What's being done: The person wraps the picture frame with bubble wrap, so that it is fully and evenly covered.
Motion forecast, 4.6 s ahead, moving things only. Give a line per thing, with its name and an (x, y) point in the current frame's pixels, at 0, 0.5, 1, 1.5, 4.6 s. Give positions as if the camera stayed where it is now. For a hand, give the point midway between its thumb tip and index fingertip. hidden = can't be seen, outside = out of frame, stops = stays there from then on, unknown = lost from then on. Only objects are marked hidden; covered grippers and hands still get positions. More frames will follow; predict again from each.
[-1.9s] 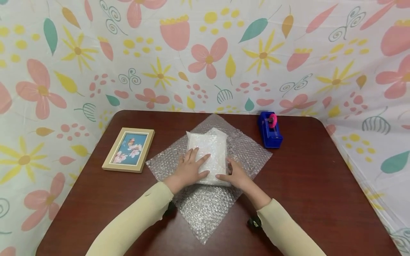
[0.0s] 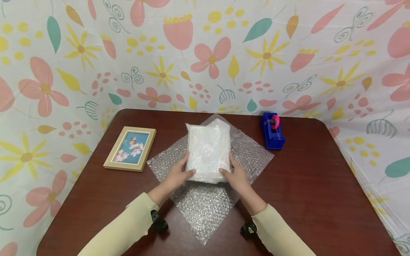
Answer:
white wrapped package: (209, 151) (225, 145) (240, 145) (257, 142) (316, 164)
left hand: (199, 161) (213, 155) (229, 154) (248, 152) (309, 186)
right hand: (234, 161) (251, 156) (266, 155) (285, 151) (343, 172)

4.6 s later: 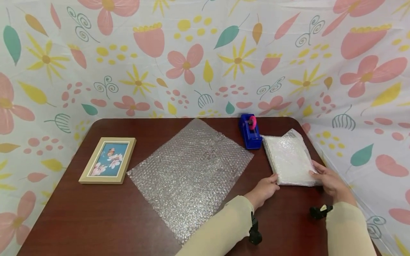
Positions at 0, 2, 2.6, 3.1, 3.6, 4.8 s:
right hand: (317, 165) (323, 160) (252, 166) (226, 181) (224, 184) (179, 167)

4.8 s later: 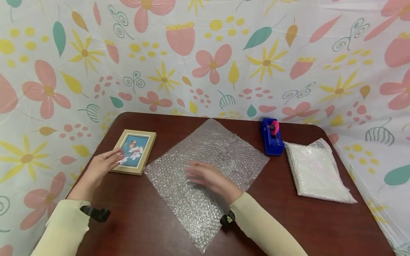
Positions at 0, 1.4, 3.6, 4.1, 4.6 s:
wooden picture frame: (132, 151) (132, 151) (127, 146) (126, 137) (134, 129)
left hand: (129, 150) (111, 152) unknown
right hand: (197, 166) (162, 158) (151, 161) (152, 153) (160, 146)

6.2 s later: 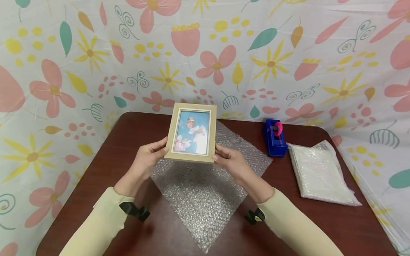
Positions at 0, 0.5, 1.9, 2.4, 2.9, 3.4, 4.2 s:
wooden picture frame: (192, 132) (201, 153) (209, 165) stops
left hand: (173, 143) (183, 163) (197, 173) (197, 174) (197, 174) (198, 171) (200, 172)
right hand: (221, 151) (230, 172) (235, 180) (235, 181) (234, 181) (233, 187) (231, 210)

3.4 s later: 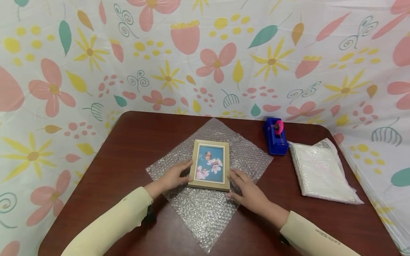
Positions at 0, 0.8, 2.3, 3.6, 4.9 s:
clear bubble wrap sheet: (210, 173) (210, 173) (211, 163) stops
left hand: (199, 170) (200, 170) (194, 161) unknown
right hand: (234, 185) (232, 209) (231, 176) (228, 166) (228, 168)

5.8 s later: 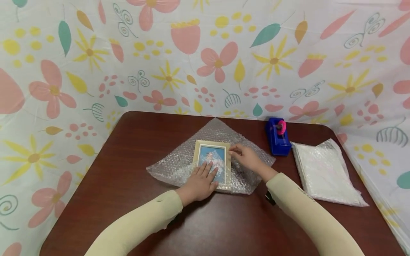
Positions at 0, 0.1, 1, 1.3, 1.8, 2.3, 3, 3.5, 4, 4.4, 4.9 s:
right hand: (235, 151) (238, 146) (239, 135) (232, 130) (222, 129) (225, 142) (219, 157) (218, 160) (218, 161) (220, 163) (224, 160)

